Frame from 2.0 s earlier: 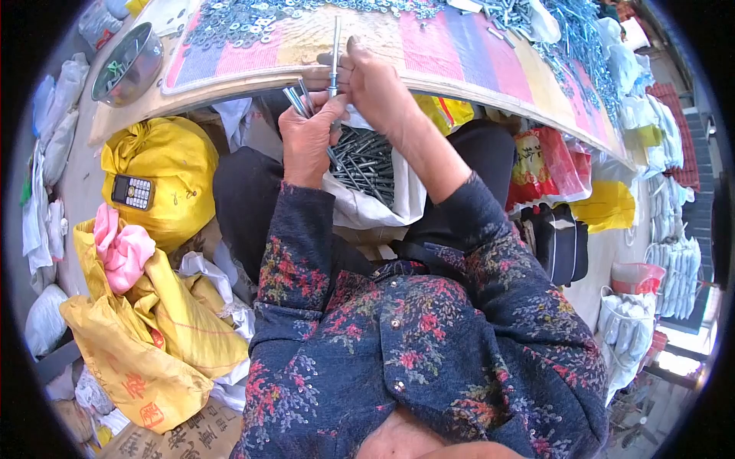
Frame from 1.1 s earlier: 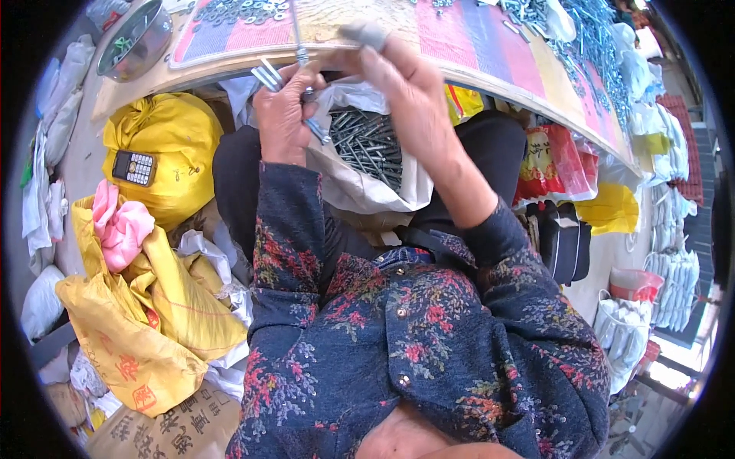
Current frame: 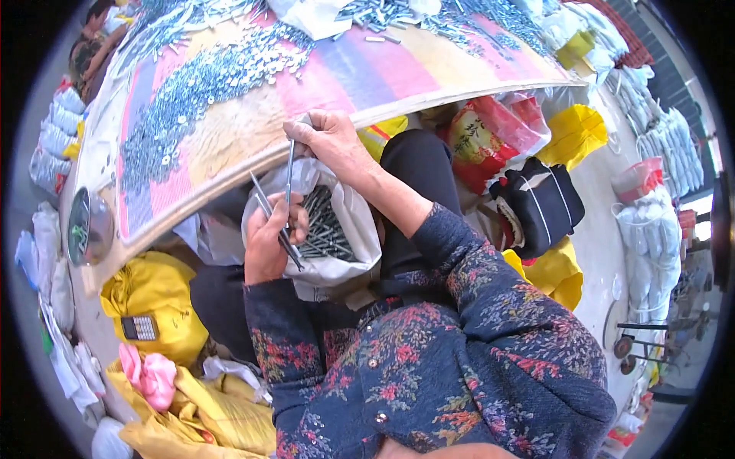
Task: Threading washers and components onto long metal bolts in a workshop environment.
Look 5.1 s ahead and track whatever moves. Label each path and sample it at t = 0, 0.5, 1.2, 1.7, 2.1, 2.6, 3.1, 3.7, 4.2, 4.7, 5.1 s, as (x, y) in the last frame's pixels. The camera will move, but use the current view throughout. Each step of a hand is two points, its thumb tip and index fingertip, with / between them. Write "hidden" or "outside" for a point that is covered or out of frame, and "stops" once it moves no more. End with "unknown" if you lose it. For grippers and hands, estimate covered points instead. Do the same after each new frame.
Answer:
long metal bolt: (289, 181) (287, 159) (287, 159) (222, 189) (194, 200) (213, 187) (199, 192) (232, 181) (257, 163) (275, 150) (279, 155)
bunch of long metal bolts: (273, 218) (273, 203) (266, 195) (225, 234) (210, 245) (213, 225) (209, 234) (228, 218) (243, 204) (260, 198) (262, 203)
metal sleeve: hidden hidden (289, 112) (229, 212) hidden hidden hidden hidden hidden hidden hidden
small hex nut: hidden hidden hidden hidden hidden hidden hidden hidden hidden (291, 78) (273, 110)
left hand: (284, 198)/(300, 198) (283, 185)/(297, 193) (283, 187)/(296, 194) (216, 206)/(231, 195) (206, 212)/(214, 202) (226, 201)/(233, 194) (208, 207)/(217, 198) (254, 177)/(264, 175) (268, 185)/(273, 181) (284, 178)/(283, 178) (287, 182)/(285, 183)
right hand: (285, 127)/(291, 141) (367, 30)/(373, 31) (288, 99)/(287, 108) (222, 210)/(220, 205) (178, 160)/(181, 146) (193, 142)/(199, 152) (202, 154)/(191, 147) (249, 120)/(241, 113) (244, 118)/(245, 118) (288, 80)/(296, 71) (276, 110)/(272, 111)

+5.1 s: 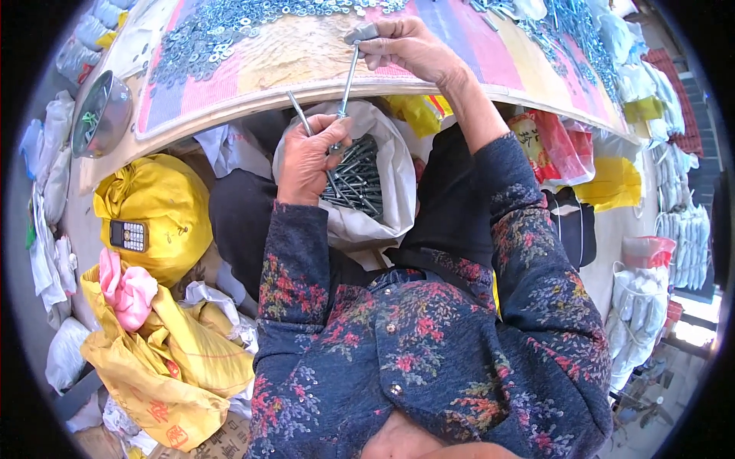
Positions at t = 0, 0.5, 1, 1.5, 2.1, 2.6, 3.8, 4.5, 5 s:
long metal bolt: (347, 92) (287, 87) (274, 107) (246, 81) hidden hidden hidden hidden hidden
long metal bolt: hidden hidden hidden hidden (316, 116) (349, 110) (361, 105) (290, 102) (248, 104)
bunch of long metal bolts: (310, 135) (265, 135) (259, 139) (243, 138) (240, 136) (322, 151) (323, 142) (280, 158) (255, 168)
small hex nut: (357, 44) (292, 109) (275, 114) (253, 96) hidden hidden hidden hidden hidden
left hand: (346, 123)/(343, 123) (303, 119)/(301, 116) (290, 119)/(286, 119) (259, 114)/(262, 109) (287, 145)/(276, 129) (350, 142)/(358, 147) (350, 132)/(360, 146) (256, 137)/(261, 124) (249, 124)/(261, 119)
right hand: (362, 45)/(355, 44) (320, 44)/(304, 66) (281, 81)/(265, 100) (267, 129)/(250, 115) (316, 149)/(331, 134) (362, 75)/(357, 87) (384, 40)/(382, 52) (249, 61)/(251, 55) (241, 47)/(248, 58)

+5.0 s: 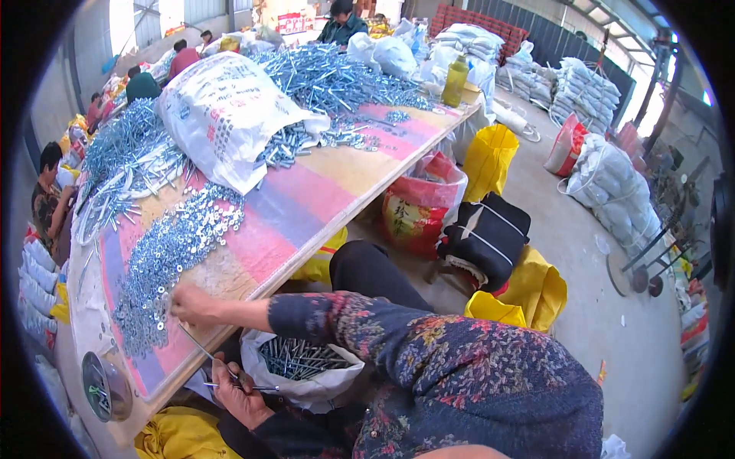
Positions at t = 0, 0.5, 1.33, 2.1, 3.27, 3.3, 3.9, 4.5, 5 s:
long metal bolt: (204, 349) (208, 345) (214, 338) (225, 323) (246, 313) (245, 312) (229, 322) (205, 334) (211, 348)
bunch of long metal bolts: (239, 387) (235, 381) (227, 371) (236, 359) (250, 350) (251, 351) (237, 359) (225, 368) (227, 373)
small hex nut: hidden hidden hidden hidden (235, 226) (226, 237) (238, 331) (212, 339) (212, 343)
left hand: (214, 361)/(219, 354) (241, 359)/(240, 348) (225, 347)/(236, 344) (240, 338)/(249, 335) (262, 330)/(265, 329) (263, 329)/(265, 329) (252, 339)/(253, 338) (229, 345)/(227, 344) (228, 347)/(226, 346)
right hand: (172, 309)/(182, 314) (196, 313)/(195, 313) (185, 279)/(185, 274) (201, 286)/(207, 290) (232, 223)/(240, 221) (230, 233)/(239, 232) (227, 322)/(234, 316) (220, 305)/(207, 320) (212, 332)/(214, 348)

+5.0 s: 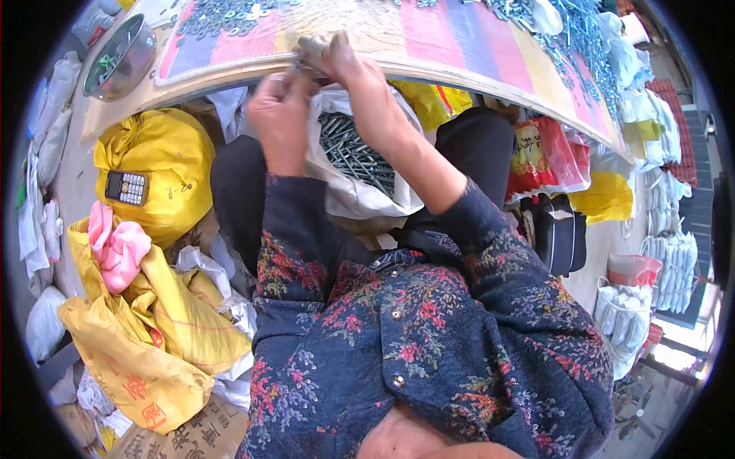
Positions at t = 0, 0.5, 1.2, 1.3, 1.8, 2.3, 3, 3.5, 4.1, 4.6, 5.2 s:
long metal bolt: hidden hidden (362, 87) (372, 85) (421, 77) (396, 73) (354, 47) (257, 64) (325, 51) (309, 47) (357, 52)
metal sleeve: hidden hidden hidden hidden hidden (457, 10) (349, 60) hidden hidden hidden hidden
flat metal washer: hidden hidden hidden hidden hidden hidden hidden (267, 8) (325, 8) (313, 66) (354, 76)
left hand: (319, 76)/(316, 75) (314, 80)/(316, 78) (361, 114)/(347, 85) (368, 122)/(365, 94) (402, 93)/(404, 111) (393, 89)/(401, 101) (352, 77)/(357, 83) (269, 80)/(281, 74) (332, 80)/(341, 80) (320, 66)/(328, 67) (362, 80)/(369, 86)
right hand: (347, 36)/(309, 62) (360, 46)/(338, 34) (367, 105)/(368, 94) (355, 110)/(355, 105) (465, 22)/(461, 30) (461, 7)/(463, 12) (349, 45)/(350, 53) (263, 10)/(270, 3) (329, 5)/(320, 15) outside (362, 9)/(358, 21)

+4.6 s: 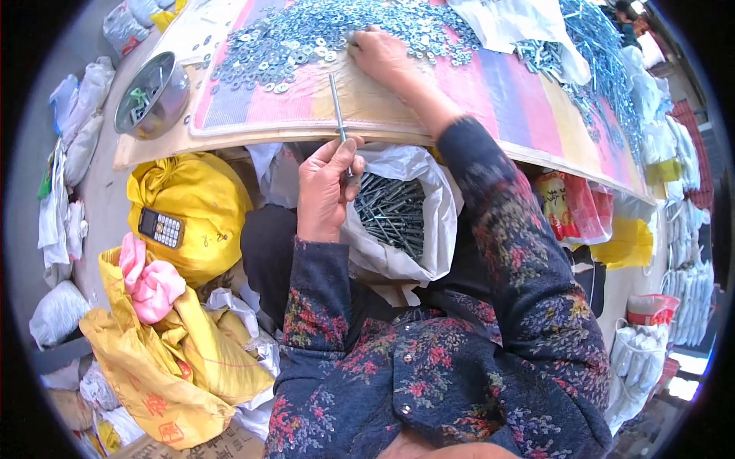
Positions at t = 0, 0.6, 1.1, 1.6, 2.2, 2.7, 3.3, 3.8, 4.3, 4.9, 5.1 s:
long metal bolt: (339, 119) (387, 126) (402, 127) (420, 138) (409, 135) (412, 135) (412, 140) (405, 137) (393, 128) (344, 120) (372, 145)
small hex nut: hidden hidden hidden hidden hidden (457, 65) (426, 87) (421, 82) (388, 144) (345, 129) (377, 148)
flat metal washer: (343, 140) (383, 151) (399, 153) (414, 163) (406, 157) (407, 157) (405, 163) (399, 160) hidden hidden hidden
left hand: (350, 141)/(358, 141) (391, 157)/(398, 160) (405, 159)/(405, 161) (421, 167)/(421, 172) (413, 163)/(411, 165) (413, 162)/(413, 165) (404, 171)/(411, 170) (400, 170)/(409, 170) (389, 160)/(394, 161) (358, 144)/(359, 143) (367, 146)/(367, 140)
right hand: (353, 45)/(354, 38) (391, 76)/(387, 89) (443, 87)/(442, 79) (464, 38)/(469, 39) (486, 72)/(486, 68) (455, 64)/(464, 65) (432, 86)/(423, 91) (432, 85)/(418, 86) (402, 123)/(400, 125) (434, 125)/(377, 108) (391, 140)/(372, 111)

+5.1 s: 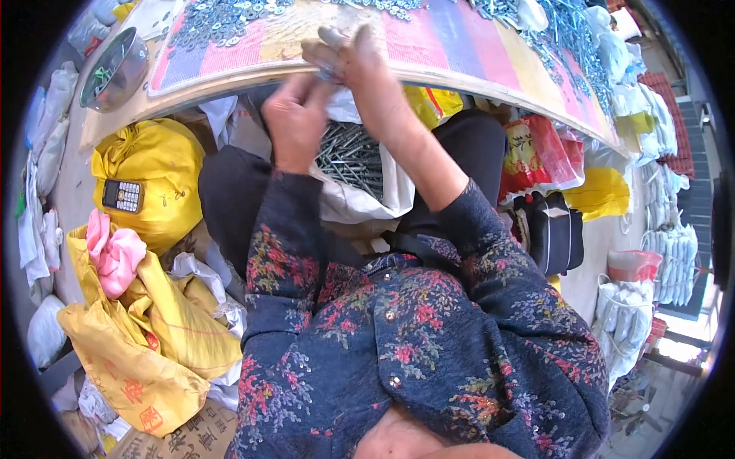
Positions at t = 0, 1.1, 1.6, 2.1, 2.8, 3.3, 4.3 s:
long metal bolt: (322, 76) (342, 100) hidden hidden hidden hidden hidden
left hand: (316, 76)/(316, 72) (333, 129)/(327, 131) (341, 145)/(334, 145) (323, 142)/(320, 141) (291, 164)/(286, 162) (293, 157)/(288, 155) unknown
right hand: (335, 60)/(317, 39) (337, 118)/(345, 123) (504, 69)/(501, 63) (534, 10)/(531, 9) (534, 12)/(545, 24) (539, 16)/(547, 25) (529, 17)/(538, 21)

